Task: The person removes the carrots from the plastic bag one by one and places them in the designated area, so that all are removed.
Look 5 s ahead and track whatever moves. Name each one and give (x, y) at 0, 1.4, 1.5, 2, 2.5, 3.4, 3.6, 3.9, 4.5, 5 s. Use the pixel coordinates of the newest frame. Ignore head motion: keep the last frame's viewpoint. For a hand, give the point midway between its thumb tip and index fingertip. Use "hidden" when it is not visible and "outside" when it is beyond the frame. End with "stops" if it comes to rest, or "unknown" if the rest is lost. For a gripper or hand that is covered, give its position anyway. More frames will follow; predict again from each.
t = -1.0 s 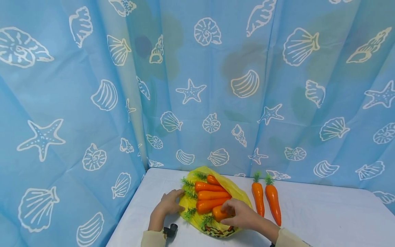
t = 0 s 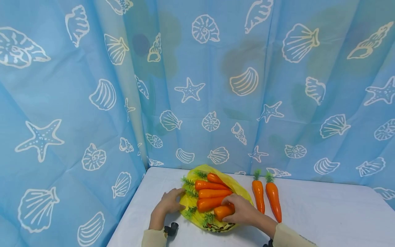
orange toy carrot with green leaves: (224, 211) (221, 216) (221, 215) (216, 209) (217, 203) (229, 192) (231, 191) (235, 192) (249, 191) (263, 189)
right hand: (223, 210) (221, 214) (220, 214) (214, 206) (213, 201) (223, 184) (226, 184) (231, 185) (243, 182) (255, 181)

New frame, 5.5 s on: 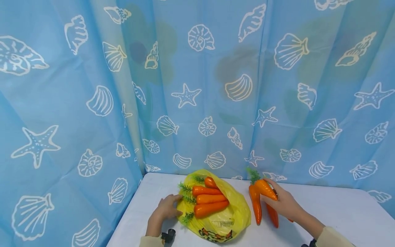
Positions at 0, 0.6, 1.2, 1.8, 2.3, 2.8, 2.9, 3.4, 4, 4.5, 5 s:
orange toy carrot with green leaves: (269, 193) (276, 193) (282, 191) (286, 193) (287, 195) (285, 194) (284, 194) (283, 196) stops
right hand: (262, 185) (270, 184) (277, 184) (281, 185) (282, 187) (282, 188) (281, 188) (281, 191) (281, 194) stops

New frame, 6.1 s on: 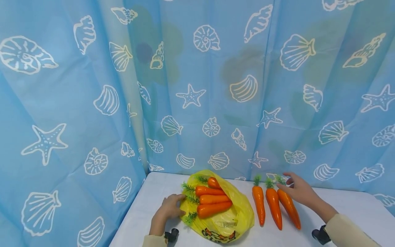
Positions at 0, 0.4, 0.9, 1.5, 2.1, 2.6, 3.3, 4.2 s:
right hand: (279, 177) (269, 177) (257, 178) (245, 180) (234, 181) (222, 186) (213, 195) (207, 207)

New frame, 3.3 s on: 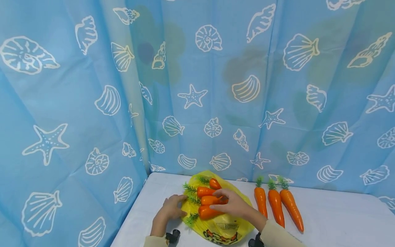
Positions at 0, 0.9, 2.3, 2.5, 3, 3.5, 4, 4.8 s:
orange toy carrot with green leaves: (212, 212) (211, 214) (214, 202) (215, 199) (220, 196) (228, 192) (240, 192) (275, 190)
right hand: (214, 196) (208, 208) (212, 194) (214, 191) (217, 188) (224, 186) (235, 184) (268, 185)

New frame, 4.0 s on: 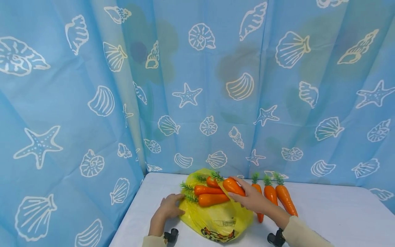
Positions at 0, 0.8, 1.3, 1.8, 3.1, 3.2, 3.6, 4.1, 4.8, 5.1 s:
orange toy carrot with green leaves: (236, 189) (270, 186) (280, 188) (289, 190) (298, 200) (298, 200) (298, 201) (298, 204) stops
right hand: (231, 181) (264, 181) (273, 183) (284, 183) (296, 195) (296, 195) (297, 194) (302, 190) (294, 182) (282, 180)

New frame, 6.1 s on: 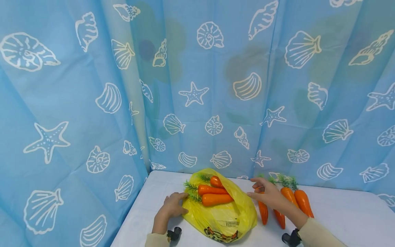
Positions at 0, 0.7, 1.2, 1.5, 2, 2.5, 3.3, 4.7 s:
orange toy carrot with green leaves: (216, 200) (216, 200) (216, 200) (214, 199) (213, 203) (211, 204) (218, 197) (254, 204)
right hand: (249, 184) (231, 183) (220, 189) (218, 193) (213, 202) (210, 200) (213, 190) (249, 197)

